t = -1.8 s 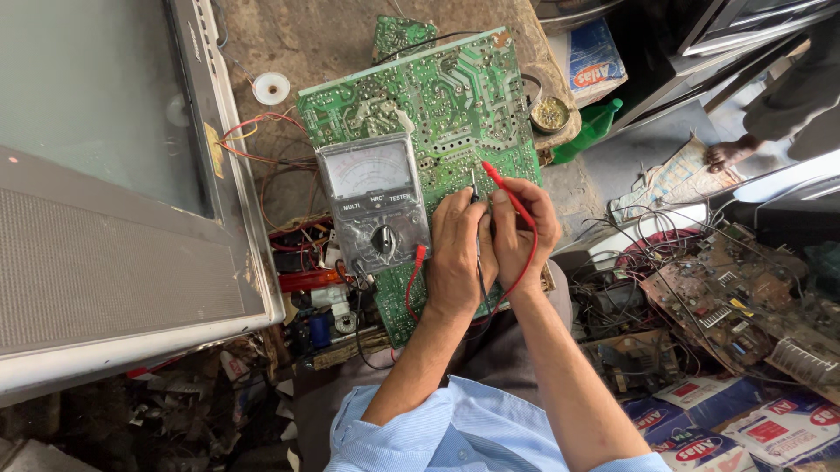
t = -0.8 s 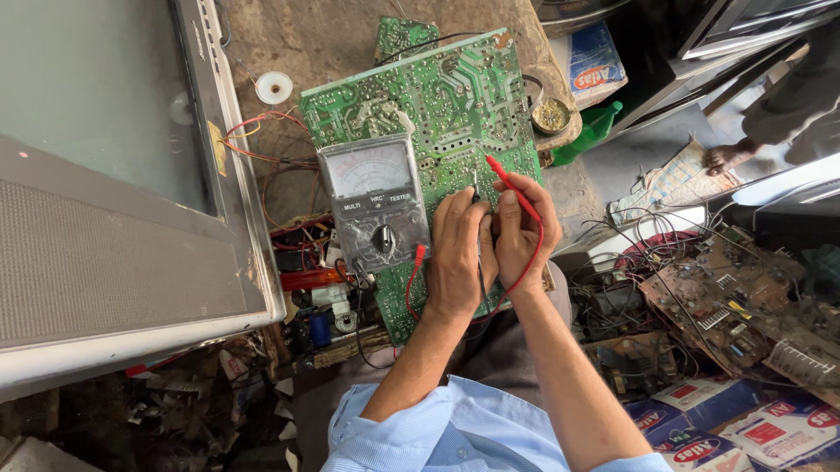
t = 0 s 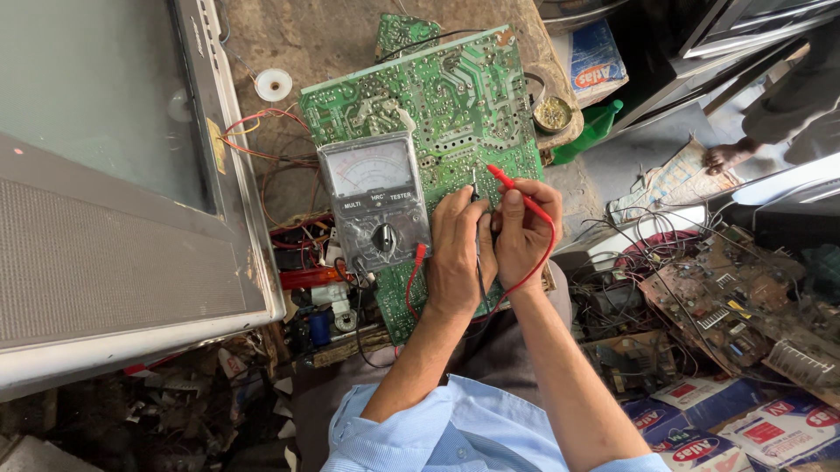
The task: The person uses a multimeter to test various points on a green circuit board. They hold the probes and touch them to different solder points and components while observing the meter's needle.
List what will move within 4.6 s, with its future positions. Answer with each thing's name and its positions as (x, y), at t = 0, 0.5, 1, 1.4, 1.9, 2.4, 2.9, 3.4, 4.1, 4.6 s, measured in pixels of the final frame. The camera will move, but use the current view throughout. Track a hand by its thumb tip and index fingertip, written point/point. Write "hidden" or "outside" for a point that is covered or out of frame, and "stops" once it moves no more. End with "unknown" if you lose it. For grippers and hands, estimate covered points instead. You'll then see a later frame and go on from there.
red multimeter probe: (517, 191) (492, 189) (491, 189) (490, 189) (496, 190) (496, 190) (497, 191) (497, 189) (499, 188) (504, 187)
right hand: (514, 194)/(518, 186) (498, 196)/(492, 188) (495, 194)/(490, 186) (495, 194)/(491, 184) (500, 193)/(494, 186) (500, 194)/(494, 185) (504, 194)/(498, 186) (502, 192)/(497, 185) (505, 192)/(500, 183) (509, 191)/(503, 182)

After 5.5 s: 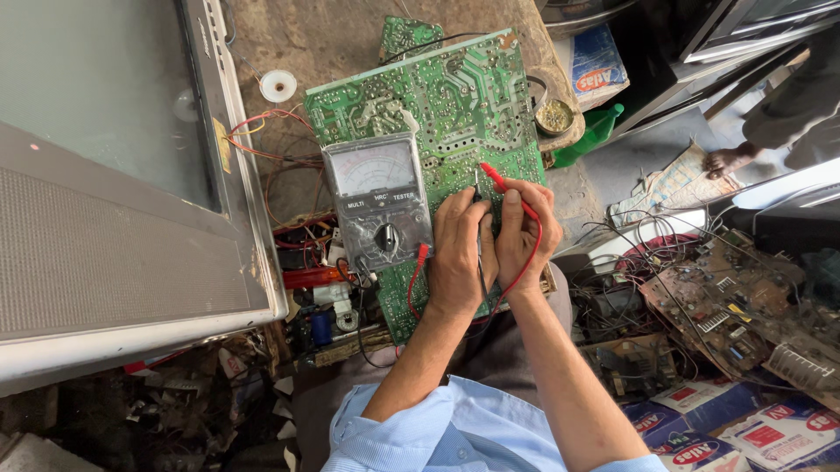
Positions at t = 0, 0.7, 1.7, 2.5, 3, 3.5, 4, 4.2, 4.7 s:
red multimeter probe: (507, 189) (508, 180) (502, 172) (498, 169) (499, 169) (499, 168) (501, 170) (494, 170) (511, 160)
right hand: (513, 192)/(506, 183) (511, 191)/(512, 180) (502, 188)/(505, 173) (488, 167)/(490, 157) (489, 167)/(490, 154) (489, 168)/(491, 154) (492, 168)/(492, 154) (486, 169)/(487, 155) (501, 163)/(510, 151)

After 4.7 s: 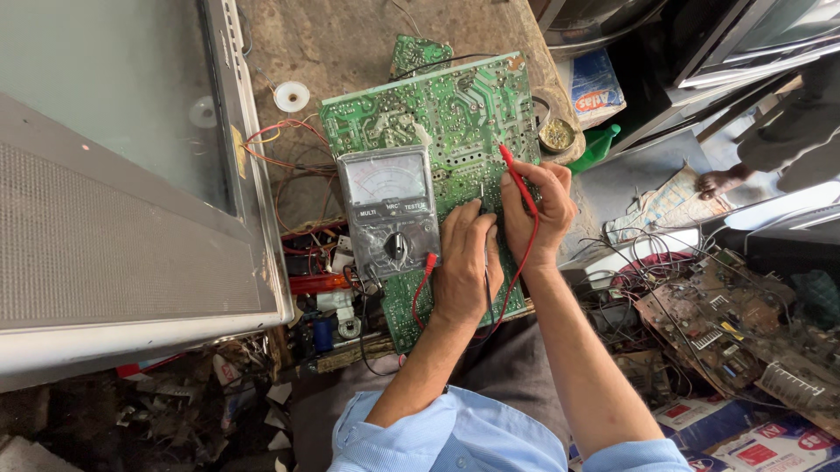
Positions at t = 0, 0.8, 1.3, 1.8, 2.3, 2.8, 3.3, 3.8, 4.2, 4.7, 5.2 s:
red multimeter probe: (516, 176) (507, 169) (508, 179) (507, 183) (506, 183) (505, 184) (498, 183) (533, 178) (528, 213) (521, 214) (523, 217)
right hand: (506, 178)/(516, 167) (502, 174)/(505, 155) (506, 180)/(505, 169) (506, 185)/(503, 172) (504, 185)/(503, 172) (503, 186)/(501, 172) (492, 188)/(491, 175) (524, 174)/(531, 166) (510, 196)/(517, 195) (504, 200)/(511, 192) (507, 202)/(512, 196)

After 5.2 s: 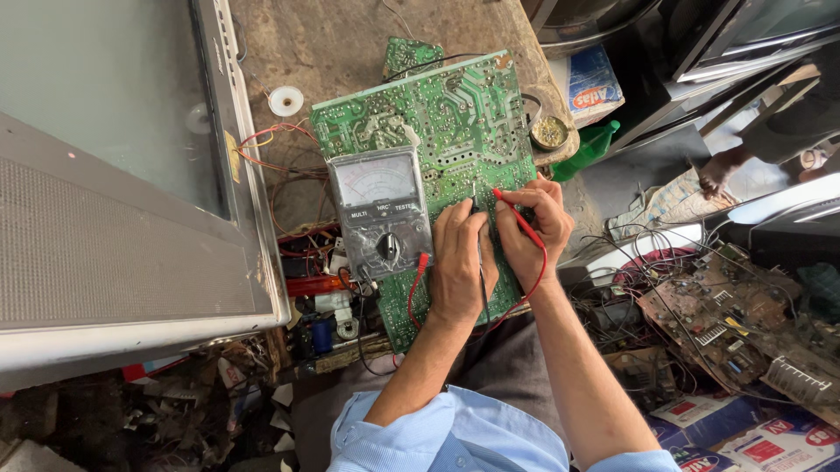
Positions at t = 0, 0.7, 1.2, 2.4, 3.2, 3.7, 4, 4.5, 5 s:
black multimeter probe: (475, 210) (475, 211) (476, 233) (466, 209) (474, 192) (469, 194) stops
left hand: (485, 229)/(481, 211) (485, 228)/(480, 211) (488, 224)/(479, 203) (478, 198)/(476, 186) (486, 180)/(484, 171) (482, 181)/(479, 174) stops
right hand: (503, 202)/(507, 196) (501, 207)/(500, 202) (503, 204)/(505, 195) (513, 194)/(520, 183) (505, 201)/(512, 190) (505, 203)/(510, 197) stops

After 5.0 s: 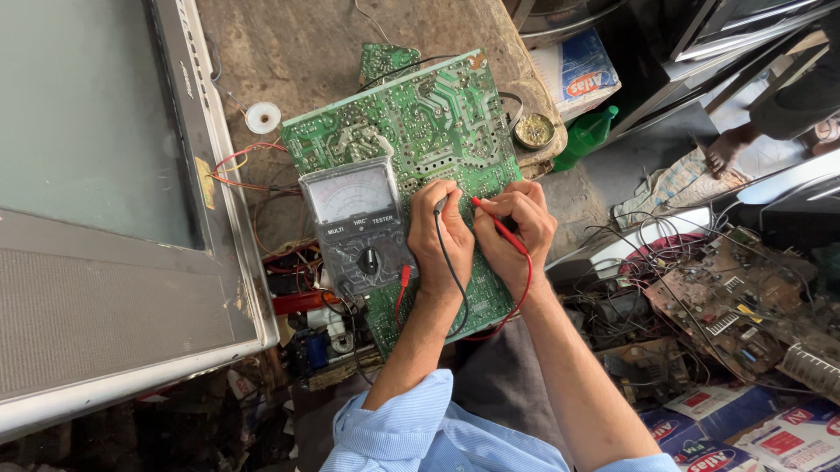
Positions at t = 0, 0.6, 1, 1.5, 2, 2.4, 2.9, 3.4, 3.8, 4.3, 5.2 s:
red multimeter probe: (500, 226) (498, 221) (497, 217) (500, 214) (503, 221) (509, 208) (516, 182) (515, 196) (511, 206) stops
black multimeter probe: (441, 205) (440, 203) (441, 203) (442, 202) (439, 200) (430, 178) (424, 168) (434, 171) stops
left hand: (454, 191)/(449, 182) (453, 191)/(449, 184) (454, 190)/(450, 184) (455, 190)/(450, 184) (453, 187)/(448, 180) (447, 170)/(441, 167) (447, 161)/(437, 150) (454, 162)/(448, 156) stops
right hand: (483, 210)/(485, 206) (479, 206)/(481, 200) (478, 202)/(481, 193) (481, 199)/(484, 190) (485, 203)/(489, 198) (493, 193)/(499, 187) (497, 171)/(507, 156) (494, 181)/(501, 172) (490, 189)/(495, 183) stops

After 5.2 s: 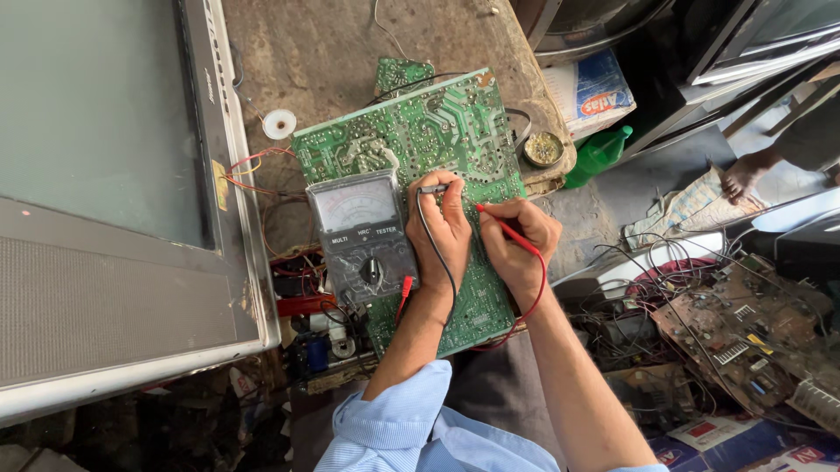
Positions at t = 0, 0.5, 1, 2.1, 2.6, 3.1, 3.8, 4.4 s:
red multimeter probe: (508, 229) (505, 227) (498, 227) (507, 398) (491, 354) (499, 352) (505, 347) (490, 339)
black multimeter probe: (433, 189) (437, 187) (436, 188) (366, 405) (380, 407) (432, 371) (436, 380) (435, 381)
left hand: (457, 181)/(446, 178) (459, 180)/(450, 178) (458, 180)/(451, 179) (391, 385)/(380, 377) (402, 392)/(387, 383) (444, 353)/(430, 356) (451, 359)/(440, 363) (450, 359)/(439, 361)
right hand: (488, 210)/(491, 208) (485, 208)/(488, 203) (480, 210)/(482, 203) (491, 376)/(492, 370) (481, 348)/(480, 337) (488, 344)/(487, 336) (490, 338)/(494, 332) (473, 329)/(478, 324)

